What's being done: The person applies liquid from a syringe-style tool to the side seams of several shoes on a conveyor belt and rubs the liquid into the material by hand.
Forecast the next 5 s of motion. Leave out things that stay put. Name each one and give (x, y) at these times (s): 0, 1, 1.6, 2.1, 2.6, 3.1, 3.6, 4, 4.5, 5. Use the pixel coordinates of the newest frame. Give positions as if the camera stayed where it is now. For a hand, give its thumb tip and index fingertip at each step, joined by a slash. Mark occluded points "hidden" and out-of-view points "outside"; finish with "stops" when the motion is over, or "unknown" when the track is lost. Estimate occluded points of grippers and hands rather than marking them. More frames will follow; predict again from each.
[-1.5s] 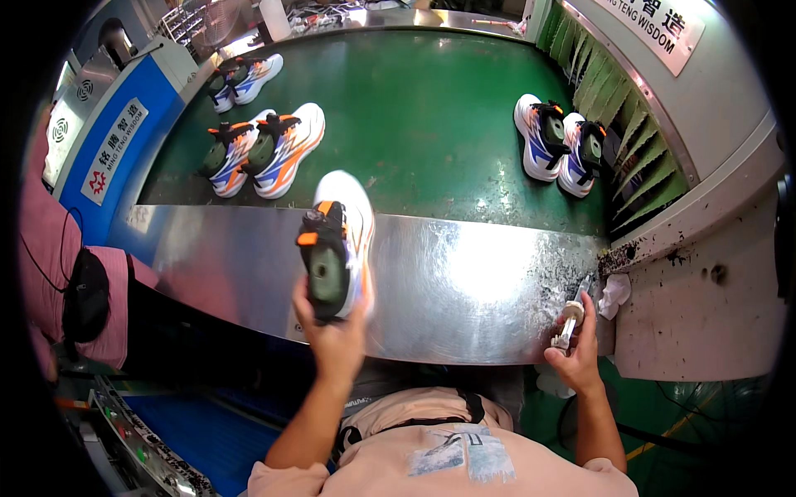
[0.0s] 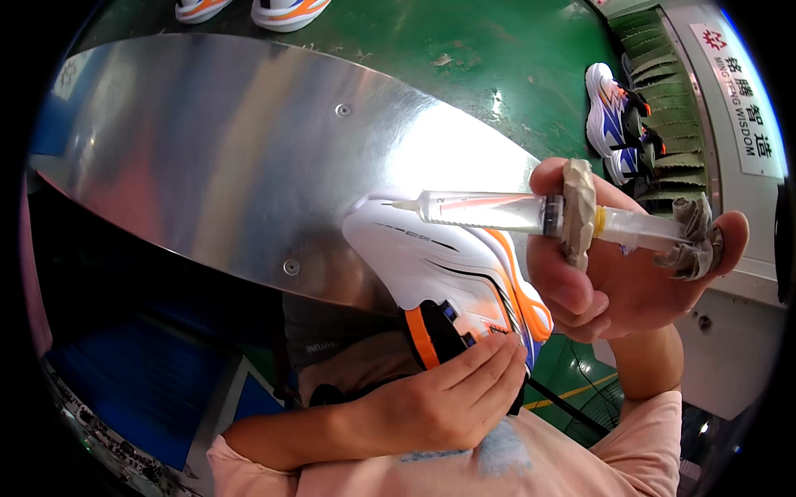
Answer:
clear syringe with taped grips: (560, 216) (588, 303) (551, 364) (536, 351) (534, 335) (507, 339) (490, 374) (542, 267) (581, 340) (598, 379)
white, orange and blue sneaker: (458, 283) (429, 273) (423, 284) (447, 289) (539, 282) (605, 308) (662, 341) (493, 295) (410, 326) (387, 315)
left hand: (492, 385)/(508, 363) (474, 394)/(492, 373) (428, 363)/(448, 349) (409, 361)/(418, 308) (391, 290)/(472, 222) (444, 233)/(433, 175) (499, 198)/(460, 184) (466, 318)/(509, 292) (418, 388)/(433, 411) (336, 370)/(328, 387)
right hand: (748, 194)/(540, 160) (719, 343)/(575, 272) (637, 378)/(524, 347) (621, 363)/(507, 332) (608, 369)/(486, 307) (567, 418)/(464, 305) (551, 459)/(477, 332) (606, 276)/(550, 256) (724, 320)/(556, 321) (704, 392)/(575, 358)

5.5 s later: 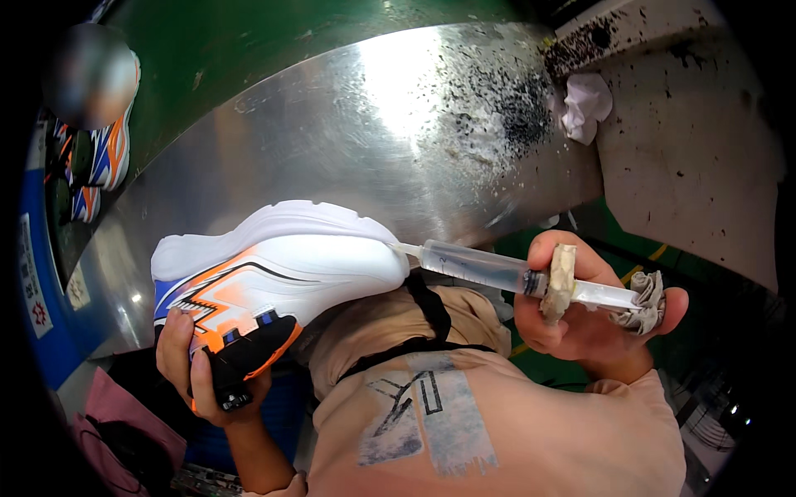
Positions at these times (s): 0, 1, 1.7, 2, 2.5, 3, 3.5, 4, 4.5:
clear syringe with taped grips: (541, 283) (473, 325) (439, 194) (454, 194) (513, 167) (480, 184) (560, 158) (591, 146) (222, 158)
white, orange and blue sneaker: (267, 286) (268, 171) outside outside stops
white, orange and blue sneaker: (109, 139) (109, 139) (109, 139) (109, 139) (146, 116) (172, 179) (281, 188) (217, 257) (327, 228)
left hand: (262, 334)/(195, 350) (192, 241)/(162, 147) outside (283, 55)/(272, 27) (153, 133)/(135, 134) (189, 232)/(155, 216) (262, 229)/(266, 144) (378, 313)/(381, 296) (452, 309)/(455, 282)
right hand: (693, 293)/(503, 260) (553, 463)/(457, 296) (416, 273)/(438, 168) (428, 272)/(453, 170) (483, 239)/(508, 151) (472, 261)/(488, 164) (609, 209)/(549, 132) (738, 224)/(560, 112) unknown

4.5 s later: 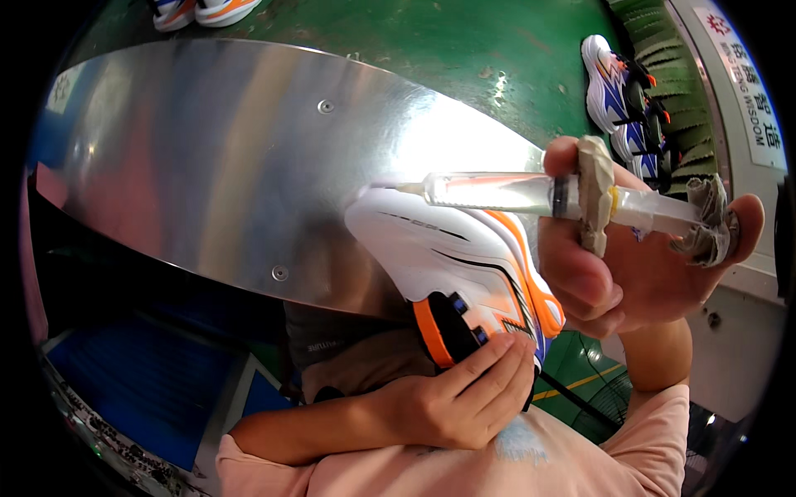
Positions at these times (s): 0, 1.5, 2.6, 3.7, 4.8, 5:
clear syringe with taped grips: (572, 199) (577, 360) (537, 339) (506, 381) (607, 377) (624, 396)
white, orange and blue sneaker: (458, 273) (462, 296) (511, 277) (628, 347) (428, 354) (431, 360)
left hand: (510, 380)/(521, 360) (461, 371)/(476, 356) (402, 301)/(464, 215) (519, 190)/(463, 192) (442, 421)/(454, 443) (423, 439)/(438, 450)
right hand: (766, 187)/(535, 144) (650, 375)/(528, 338) (617, 369)/(497, 307) (534, 490)/(478, 331) (717, 362)/(562, 365) (724, 385)/(577, 379)

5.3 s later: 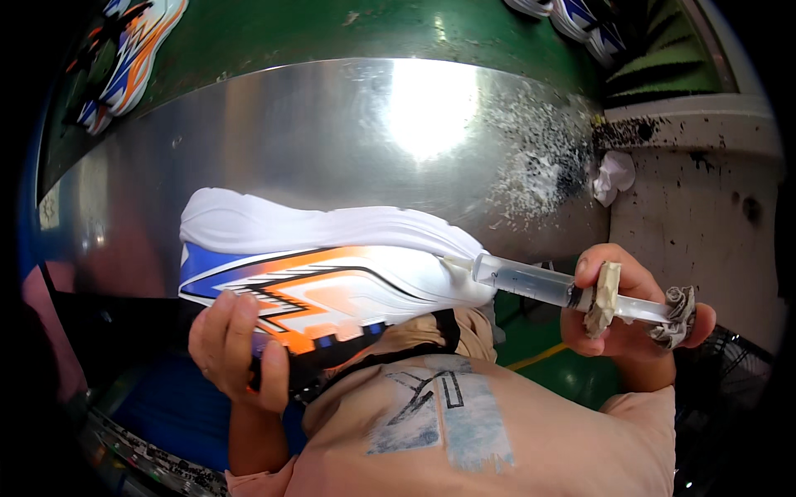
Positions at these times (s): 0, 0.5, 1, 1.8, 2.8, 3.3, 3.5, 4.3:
clear syringe with taped grips: (587, 298) (549, 312) (516, 311) (498, 230) (466, 186) (455, 223) (477, 225) (560, 255)
white, orange and blue sneaker: (326, 280) (277, 255) (313, 214) outside outside stops
white, orange and blue sneaker: (137, 56) (137, 56) (137, 56) (137, 56) (148, 59) (184, 128) (216, 129) (326, 208)
left hand: (295, 331)/(271, 339) (246, 302)/(176, 276) (247, 270)/(188, 158) outside (132, 73)/(110, 76) (145, 176)/(143, 159) (217, 196)/(186, 167) (351, 283)/(372, 262)
right hand: (730, 306)/(557, 280) (688, 344)/(535, 283) (657, 388)/(501, 274) (463, 329)/(493, 209) (426, 244)/(469, 173) (423, 285)/(454, 206) (437, 288)/(471, 206) (601, 330)/(547, 223)

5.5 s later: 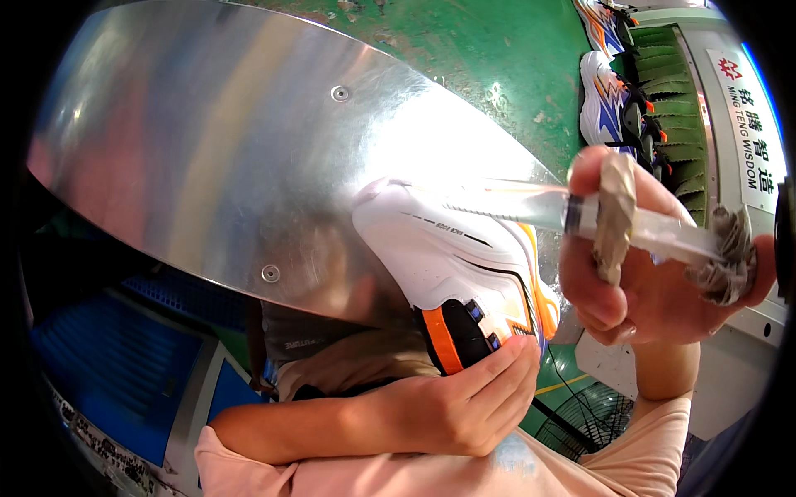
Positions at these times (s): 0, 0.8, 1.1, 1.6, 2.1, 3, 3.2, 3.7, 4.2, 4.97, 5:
clear syringe with taped grips: (591, 217) (560, 348) (533, 377) (523, 362) (510, 348) (434, 407) (449, 366) (468, 230) (494, 312) (529, 357) (527, 357)
white, orange and blue sneaker: (458, 273) (424, 263) (404, 288) (388, 290) (459, 272) (514, 373) (505, 329) (409, 280) (360, 294) stops
left hand: (508, 385)/(518, 364) (445, 367)/(462, 357) (401, 363)/(422, 358) (401, 385)/(403, 332) (372, 291)/(459, 202) (478, 191)/(401, 183) (468, 174)/(408, 155) (378, 287)/(404, 271) (360, 360)/(366, 366) (295, 337)/(286, 337) (297, 334)/(287, 332)
right hand: (780, 231)/(583, 166) (660, 388)/(547, 322) (625, 404)/(508, 348) (603, 382)/(492, 335) (578, 390)/(458, 309) outside/(426, 340) (504, 440)/(444, 323) (537, 226)/(464, 223) (666, 296)/(465, 290) (611, 380)/(529, 338) (606, 380)/(528, 338)

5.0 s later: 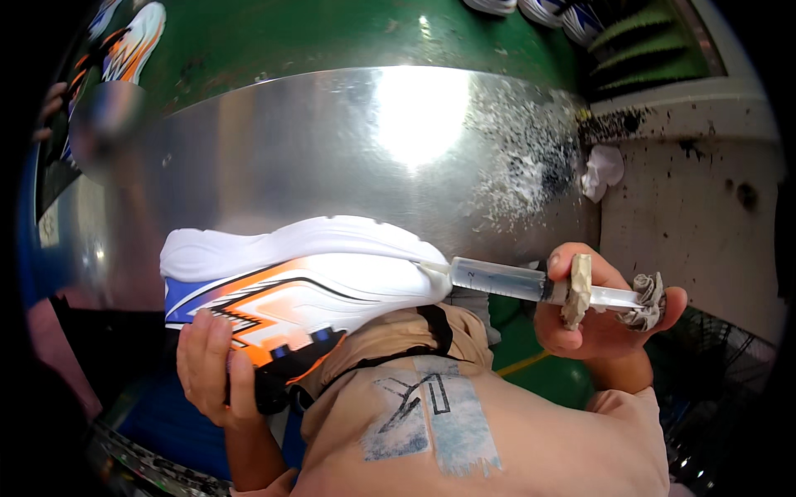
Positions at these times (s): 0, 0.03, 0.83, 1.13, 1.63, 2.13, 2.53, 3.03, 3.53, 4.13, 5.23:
clear syringe with taped grips: (560, 291) (559, 291) (465, 298) (410, 321) (333, 290) (394, 195) (455, 218) (518, 211) (510, 195) (498, 177) (546, 170)
white, orange and blue sneaker: (296, 298) (298, 294) (307, 205) (276, 178) (226, 152) outside (462, 10) stops
white, orange and blue sneaker: (129, 52) (129, 52) (129, 52) (129, 52) (129, 52) (129, 52) (129, 52) (181, 65) (204, 154) (233, 117) (360, 192)
left hand: (266, 349)/(234, 352) (267, 346)/(230, 347) (228, 274)/(183, 186) (185, 229)/(178, 137) (170, 169)/(182, 110) outside (349, 21)/outside (193, 64)/(176, 57) (231, 140)/(222, 114) (253, 116)/(244, 115) (388, 241)/(401, 224)
right hand: (695, 289)/(551, 263) (689, 289)/(552, 263) (590, 408)/(431, 272) (472, 459)/(398, 278) (349, 403)/(338, 256) (360, 242)/(403, 182) (414, 261)/(457, 204) (500, 273)/(543, 225) (501, 254)/(545, 205) (471, 191)/(510, 143) (617, 223)/(536, 156)

